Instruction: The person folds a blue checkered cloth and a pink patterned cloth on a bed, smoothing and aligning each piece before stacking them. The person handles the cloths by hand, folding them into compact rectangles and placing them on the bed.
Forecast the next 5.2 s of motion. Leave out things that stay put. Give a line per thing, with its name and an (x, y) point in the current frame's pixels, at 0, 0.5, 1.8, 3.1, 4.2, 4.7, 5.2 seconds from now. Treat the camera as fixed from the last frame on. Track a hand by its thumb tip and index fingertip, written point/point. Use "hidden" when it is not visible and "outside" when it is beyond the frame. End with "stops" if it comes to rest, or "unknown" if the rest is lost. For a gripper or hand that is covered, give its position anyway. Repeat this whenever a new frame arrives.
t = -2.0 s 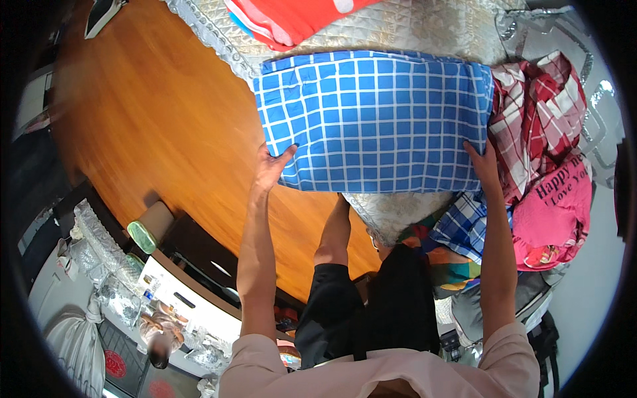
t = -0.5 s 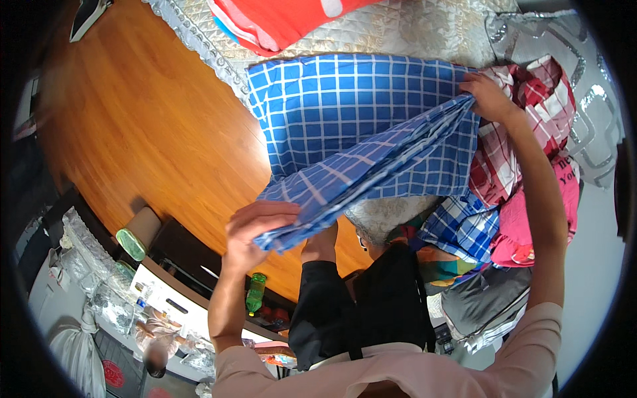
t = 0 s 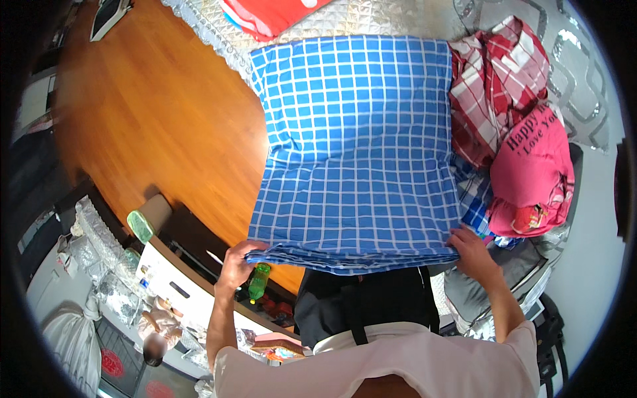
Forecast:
blue cloth with white grid checks: (356, 157) (368, 176) (366, 136) (367, 139) (397, 162) (397, 161) (396, 156)
left hand: (261, 258)/(264, 246) (307, 279)/(313, 271) (310, 201)/(308, 193) (300, 210)/(302, 205) (354, 213)/(350, 206) (352, 206)/(345, 202) (371, 228)/(369, 223)
right hand: (459, 252)/(453, 241) (463, 251)/(459, 245) (442, 204)/(445, 176) (438, 192)/(446, 179) (474, 158)/(485, 132) (472, 131)/(478, 115) (500, 180)/(481, 168)

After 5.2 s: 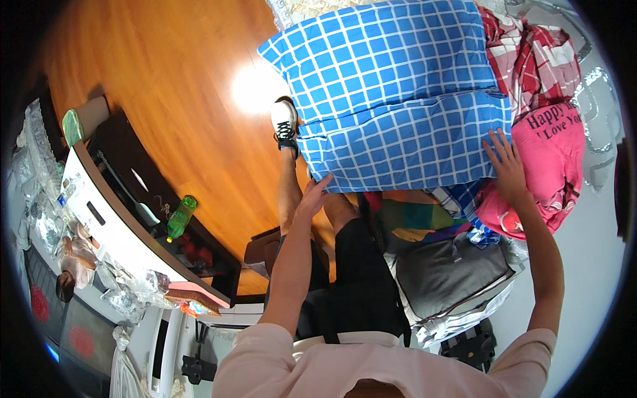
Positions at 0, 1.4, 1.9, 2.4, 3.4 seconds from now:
blue cloth with white grid checks: (390, 98) (375, 124) (368, 92) (375, 99) (348, 58)
left hand: (330, 177)/(327, 172) (254, 167)/(262, 162) (272, 119)/(277, 112) (294, 124)/(292, 128) (235, 2)/outside
right hand: (502, 165)/(487, 143) (515, 127)/(508, 121) (487, 82)/(477, 80) (471, 85)/(473, 83) (466, 132)/(466, 132)

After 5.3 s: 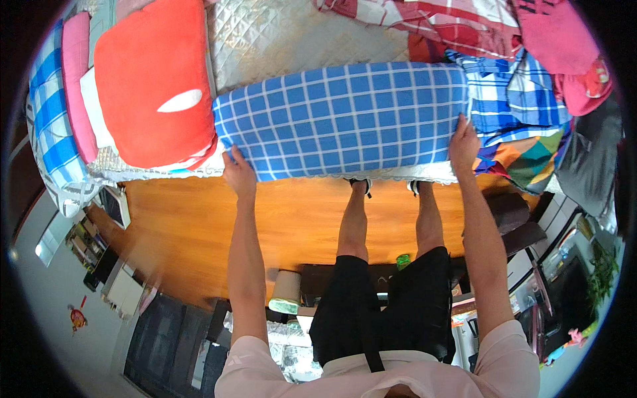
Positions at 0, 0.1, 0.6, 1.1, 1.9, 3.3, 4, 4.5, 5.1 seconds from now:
blue cloth with white grid checks: (343, 119) (342, 120) (343, 118) (340, 119) (374, 113) (378, 149) (338, 145) (339, 124) (339, 116)
left hand: (236, 146)/(237, 153) (240, 144)/(237, 149) (337, 117)/(326, 88) (260, 138)/(228, 131) (262, 106)/(242, 93) (426, 228)/(423, 211) (315, 205)/(330, 182) (294, 136)/(291, 134) (271, 125)/(285, 135)
right hand: (461, 117)/(459, 122) (459, 119)/(460, 127) (358, 109)/(362, 79) (439, 102)/(470, 94) (472, 155)/(472, 143) (370, 190)/(359, 193) unknown

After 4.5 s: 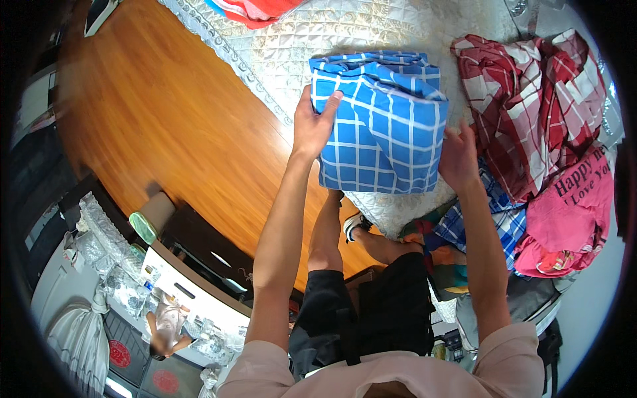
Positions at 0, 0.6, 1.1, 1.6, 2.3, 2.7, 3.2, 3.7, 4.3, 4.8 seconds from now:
blue cloth with white grid checks: (380, 124) (373, 118) (379, 107) (371, 107) (377, 110) (371, 115) (378, 121) (371, 122) (369, 129) (248, 222)
left hand: (341, 94)/(332, 89) (320, 66)/(314, 85) (383, 116)/(368, 81) (378, 132)/(376, 101) (373, 90)/(363, 57) (342, 149)/(320, 126) (315, 124)/(308, 96) (335, 132)/(323, 119) (322, 130)/(320, 115) (201, 231)/(211, 204)
right hand: (445, 121)/(423, 118) (411, 57)/(419, 75) (416, 52)/(425, 62) (382, 94)/(382, 66) (393, 134)/(419, 107) (416, 82)/(434, 77) (451, 127)/(449, 121) (395, 120)/(413, 87) (416, 132)/(422, 114) (292, 244)/(318, 189)

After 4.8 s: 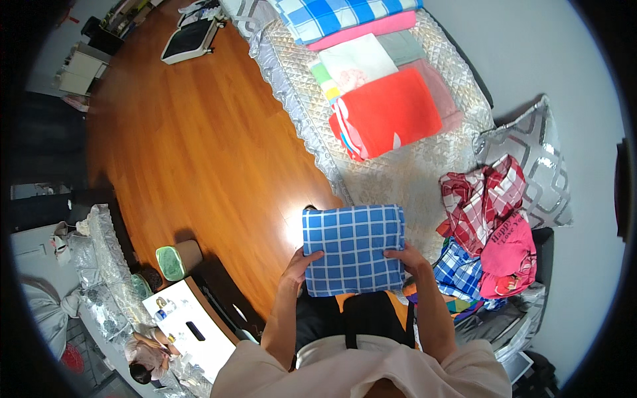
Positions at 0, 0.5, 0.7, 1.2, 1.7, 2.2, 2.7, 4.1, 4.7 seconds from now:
blue cloth with white grid checks: (353, 250) (338, 107) (349, 55) (359, 62) (355, 62) (360, 51) (357, 55) stops
left hand: (322, 253)/(321, 243) (306, 121)/(306, 118) (325, 67)/(321, 68) (341, 69)/(337, 74) (355, 93)/(343, 94) (354, 68)/(350, 53) (359, 75)/(352, 59) (400, 293)/(401, 293) (376, 329)/(376, 327)
right hand: (384, 251)/(385, 238) (381, 104)/(380, 98) (385, 52)/(385, 49) (385, 55)/(392, 58) (372, 67)/(379, 50) (355, 63)/(358, 50) (358, 61)/(361, 46) (421, 319)/(424, 316) (496, 288)/(496, 291)

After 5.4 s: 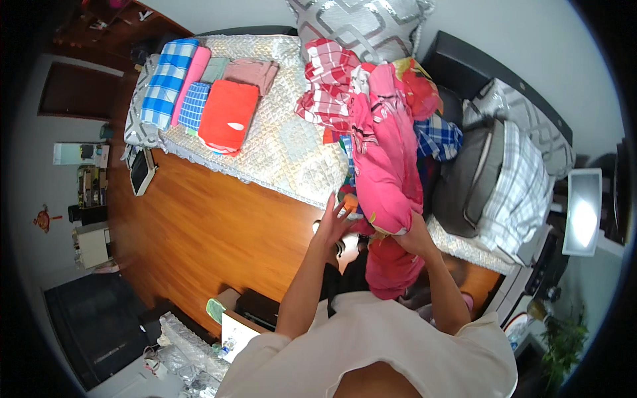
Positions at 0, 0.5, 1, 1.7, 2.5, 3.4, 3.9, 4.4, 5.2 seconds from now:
pink patterned cloth with lettering: (388, 169) (380, 194) (256, 221) (343, 153) (398, 206) (389, 150) (335, 168) (229, 154) (213, 156)
left hand: (330, 195)/(336, 193) (330, 198)/(346, 191) (215, 241)/(220, 220) unknown
right hand: (386, 231)/(389, 207) (379, 258)/(407, 217) (284, 254)/(274, 216) (375, 200)/(381, 170) (433, 219)/(446, 228) (466, 120)/(464, 116) (372, 90)/(370, 85) (261, 117)/(285, 115) (226, 103)/(229, 102)

